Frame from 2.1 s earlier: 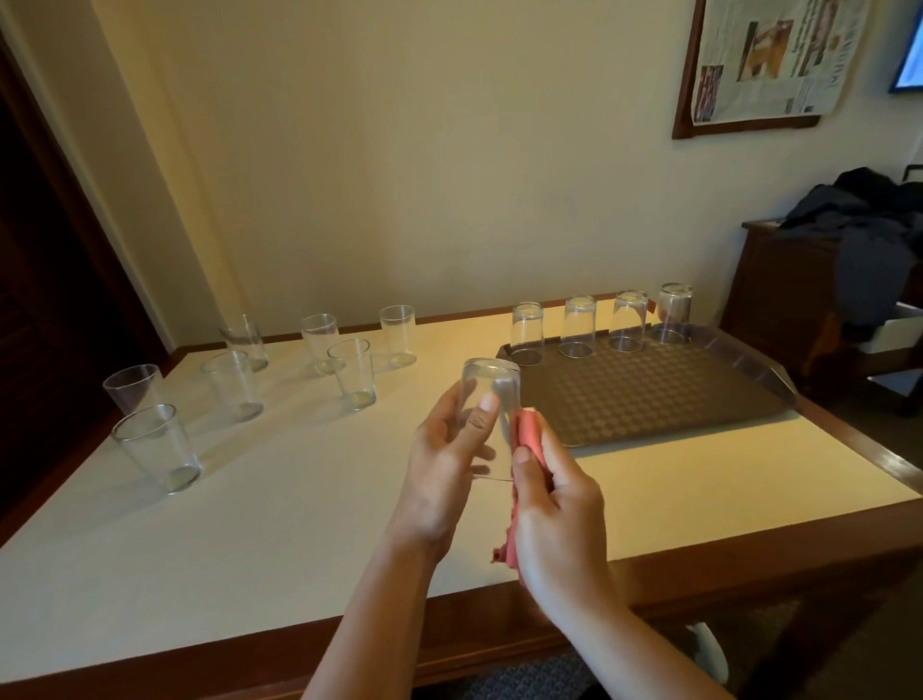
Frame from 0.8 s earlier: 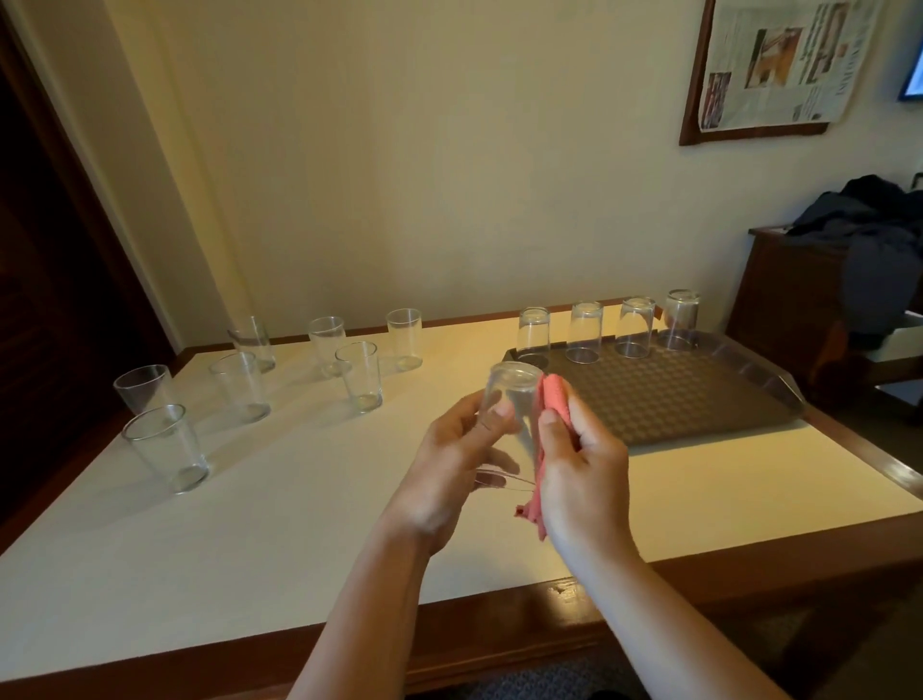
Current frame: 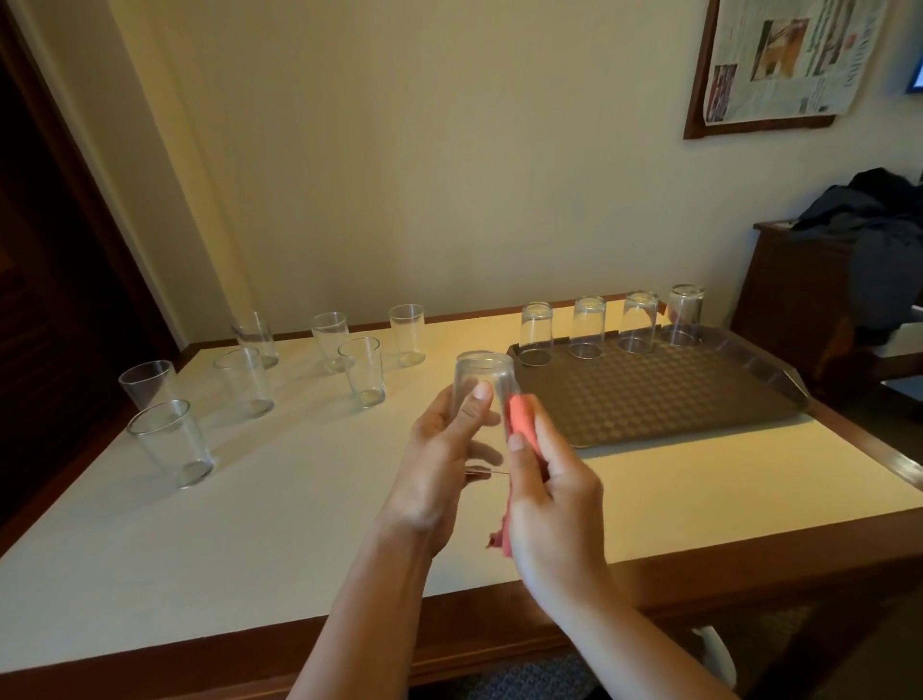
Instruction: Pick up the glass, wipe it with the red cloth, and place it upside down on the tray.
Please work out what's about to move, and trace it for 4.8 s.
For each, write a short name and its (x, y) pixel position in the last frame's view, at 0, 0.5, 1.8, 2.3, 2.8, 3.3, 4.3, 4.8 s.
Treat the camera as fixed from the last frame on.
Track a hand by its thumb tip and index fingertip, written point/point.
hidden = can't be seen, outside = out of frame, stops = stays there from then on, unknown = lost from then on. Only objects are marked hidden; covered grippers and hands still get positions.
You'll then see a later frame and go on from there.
clear drinking glass: (485, 410) (494, 409) (508, 436) (500, 453) (481, 443) (502, 455) (506, 447) (506, 445)
red cloth: (518, 452) (527, 433) (545, 429) (517, 415) (496, 426) (505, 407) (506, 404) (520, 423)
left hand: (488, 383)/(503, 385) (475, 390)/(495, 376) (524, 426)/(512, 392) (522, 479)/(499, 405) (513, 466)/(482, 397) (534, 474)/(498, 405) (539, 467)/(508, 402) (535, 473)/(511, 405)
right hand: (516, 432)/(517, 390) (522, 415)/(518, 375) (541, 400)/(533, 365) (538, 423)/(508, 398) (527, 452)/(490, 413) (540, 423)/(500, 388) (538, 431)/(505, 389) (553, 451)/(516, 408)

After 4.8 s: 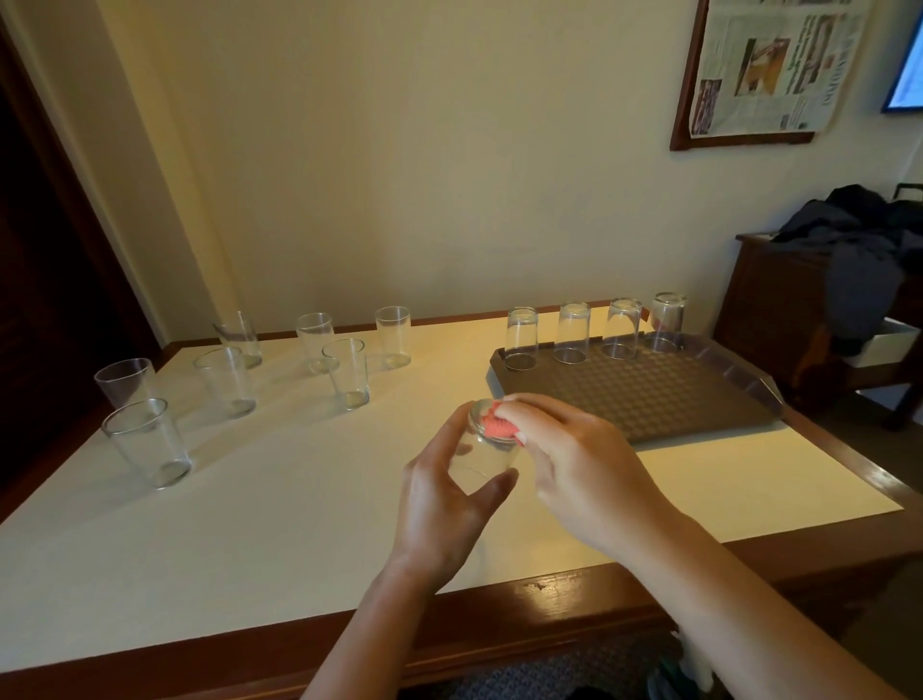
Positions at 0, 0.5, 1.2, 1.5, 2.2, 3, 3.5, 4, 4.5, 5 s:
clear drinking glass: (483, 447) (493, 454) (515, 461) (539, 437) (558, 369) (542, 370) stops
red cloth: (499, 426) (497, 421) (528, 428) (638, 457) (618, 477) (616, 474) (612, 479) (464, 476) (442, 462) (446, 465)
left hand: (514, 476)/(491, 409) (527, 477)/(504, 409) (546, 481)/(524, 416) (566, 447)/(542, 401) (581, 370)/(539, 335) (562, 371)/(528, 338) (481, 434)/(459, 430) (366, 448)/(342, 433) (368, 390)/(325, 375) (374, 387)/(345, 380)
right hand: (532, 455)/(495, 412) (532, 444)/(496, 408) (551, 435)/(522, 411) (648, 465)/(634, 440) (600, 505)/(609, 462) (598, 504)/(607, 458) (587, 509)/(601, 457) (437, 508)/(456, 453) (420, 497)/(439, 439) (422, 500)/(441, 446)

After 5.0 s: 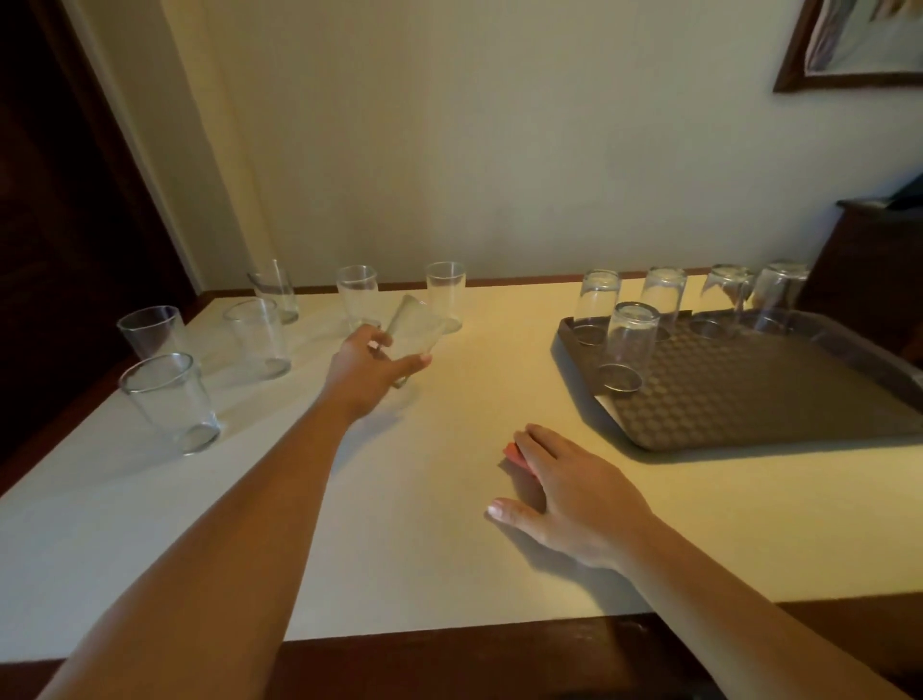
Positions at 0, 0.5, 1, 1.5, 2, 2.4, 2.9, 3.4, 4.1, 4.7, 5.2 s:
clear drinking glass: (408, 338) (412, 398) (482, 461) (536, 437) (606, 436) (626, 432) (600, 404) (639, 423) (620, 418) (587, 410) (616, 435)
red cloth: (516, 458) (541, 493) (588, 444) (590, 466) (652, 424) (668, 431) (650, 471) (678, 441) (662, 436) (655, 476) (669, 436)
left hand: (427, 355)/(393, 344) (399, 369)/(398, 376) (459, 398)/(484, 418) (514, 377)/(546, 385) (600, 398)/(609, 369) (636, 393)/(617, 369) (610, 368)/(603, 371) (625, 388)/(626, 369) (594, 380)/(627, 369) (600, 372)/(598, 368) (604, 397)/(614, 368)
right hand: (489, 502)/(508, 432) (554, 502)/(533, 475) (581, 409)/(570, 363) (578, 456)/(574, 402) (662, 387)/(668, 340) (680, 397)/(679, 350) (643, 447)/(658, 390) (693, 405)/(685, 356) (664, 407)/(671, 347) (643, 443)/(657, 392) (674, 401)/(683, 342)

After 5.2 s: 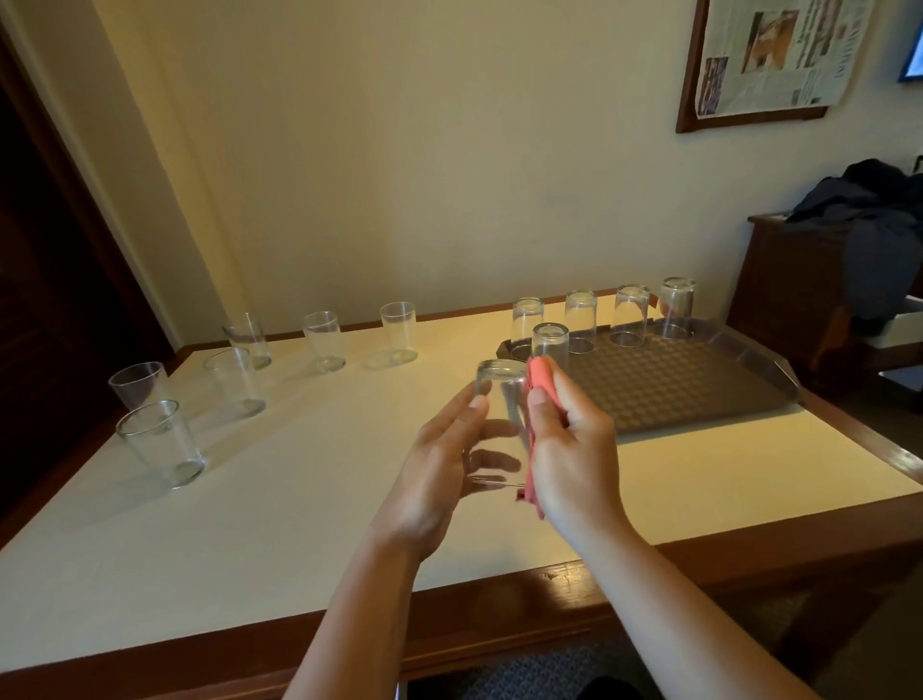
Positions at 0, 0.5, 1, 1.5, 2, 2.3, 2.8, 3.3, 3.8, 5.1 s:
clear drinking glass: (498, 421) (478, 405) (484, 410) (495, 409) (481, 391) (492, 397) (477, 400) (513, 421) (495, 404) (518, 406)
red cloth: (537, 419) (514, 437) (522, 431) (536, 408) (516, 435) (527, 418) (509, 448) (549, 428) (529, 440) (559, 411)
left hand: (485, 395)/(501, 375) (483, 384)/(495, 387) (459, 380)/(485, 367) (474, 381)/(488, 364) (483, 374)/(476, 351) (498, 392)/(480, 358) (456, 373)/(475, 361) (508, 405)/(511, 373) (507, 381)/(516, 381) (514, 389)/(507, 361)
right hand: (535, 393)/(541, 351) (513, 418)/(518, 372) (521, 412)/(520, 369) (537, 381)/(545, 340) (515, 410)/(523, 363) (526, 399)/(532, 353) (507, 428)/(502, 387) (552, 405)/(560, 365) (527, 423)/(538, 380) (560, 385)/(562, 349)

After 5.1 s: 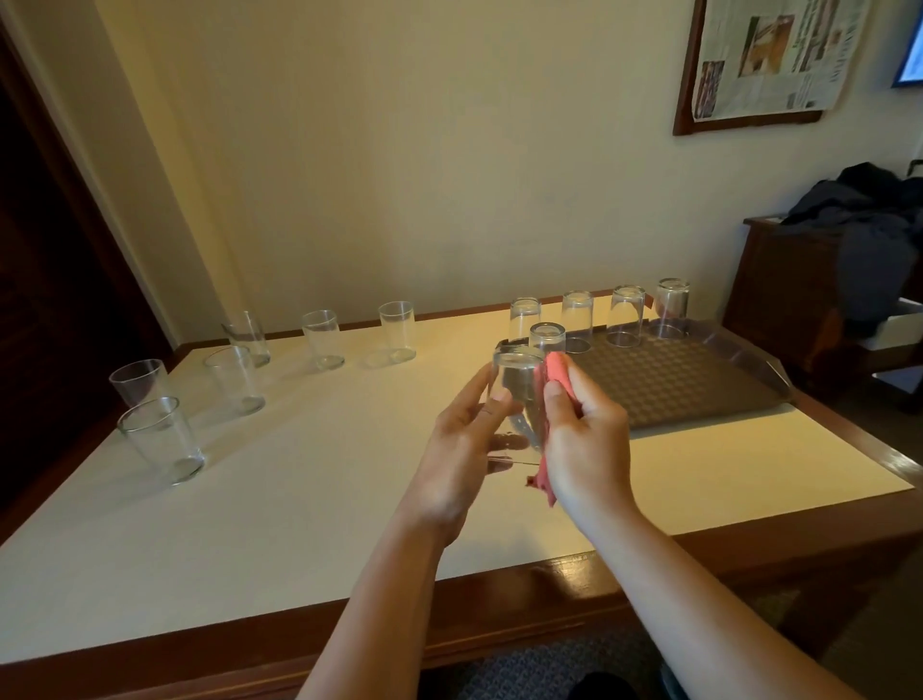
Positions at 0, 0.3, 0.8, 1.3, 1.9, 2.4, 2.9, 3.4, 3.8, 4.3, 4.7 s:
clear drinking glass: (513, 403) (508, 400) (499, 395) (485, 402) (502, 403) (491, 441) (476, 439) (492, 442) (483, 445) (505, 452) (499, 449)
red cloth: (554, 408) (549, 412) (535, 414) (519, 431) (543, 410) (516, 382) (506, 413) (502, 406) (507, 425) (510, 418) (531, 431)
left hand: (510, 387)/(504, 359) (496, 370)/(503, 348) (499, 379)/(496, 354) (492, 383)/(488, 355) (503, 390)/(488, 355) (516, 454)/(499, 401) (504, 463)/(487, 405) (524, 468)/(508, 414) (517, 467)/(497, 413) (537, 482)/(522, 426) (529, 478)/(509, 415)
right hand: (555, 383)/(558, 348) (548, 388)/(551, 351) (532, 390)/(538, 349) (518, 413)/(516, 374) (542, 385)/(543, 348) (513, 376)/(498, 365) (521, 412)/(506, 418) (518, 406)/(495, 400) (525, 426)/(495, 419) (539, 426)/(506, 411) (556, 439)/(523, 423)

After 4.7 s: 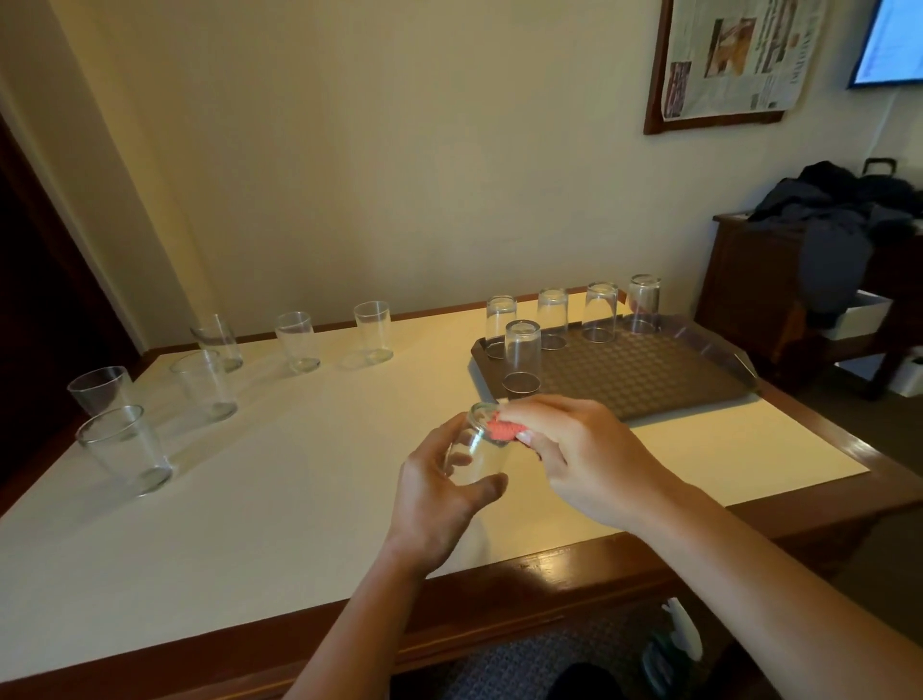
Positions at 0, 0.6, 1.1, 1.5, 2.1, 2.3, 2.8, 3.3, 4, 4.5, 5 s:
clear drinking glass: (475, 447) (508, 444) (552, 447) (541, 449) (592, 366) (594, 371) (597, 367) (588, 348) stops
red cloth: (505, 429) (534, 421) (569, 411) (557, 414) (653, 441) (655, 441) (656, 440) (656, 439) (649, 441) (490, 480) (327, 492)
left hand: (505, 475)/(484, 413) (536, 476)/(519, 412) (572, 480)/(560, 418) (577, 467)/(564, 415) (620, 363)/(589, 343) (620, 372)/(590, 349) (594, 364)/(603, 326) (588, 350)/(595, 317) (567, 351)/(570, 313) (375, 490)/(352, 464) (163, 519)/(126, 517)
right hand: (529, 436)/(496, 421) (556, 423)/(522, 408) (588, 414)/(563, 394) (579, 419)/(553, 402) (642, 457)/(647, 426) (638, 463)/(647, 422) (638, 462)/(644, 419) (639, 462)/(644, 419) (633, 463)/(639, 424) (468, 505)/(479, 453) (296, 526)/(327, 465)

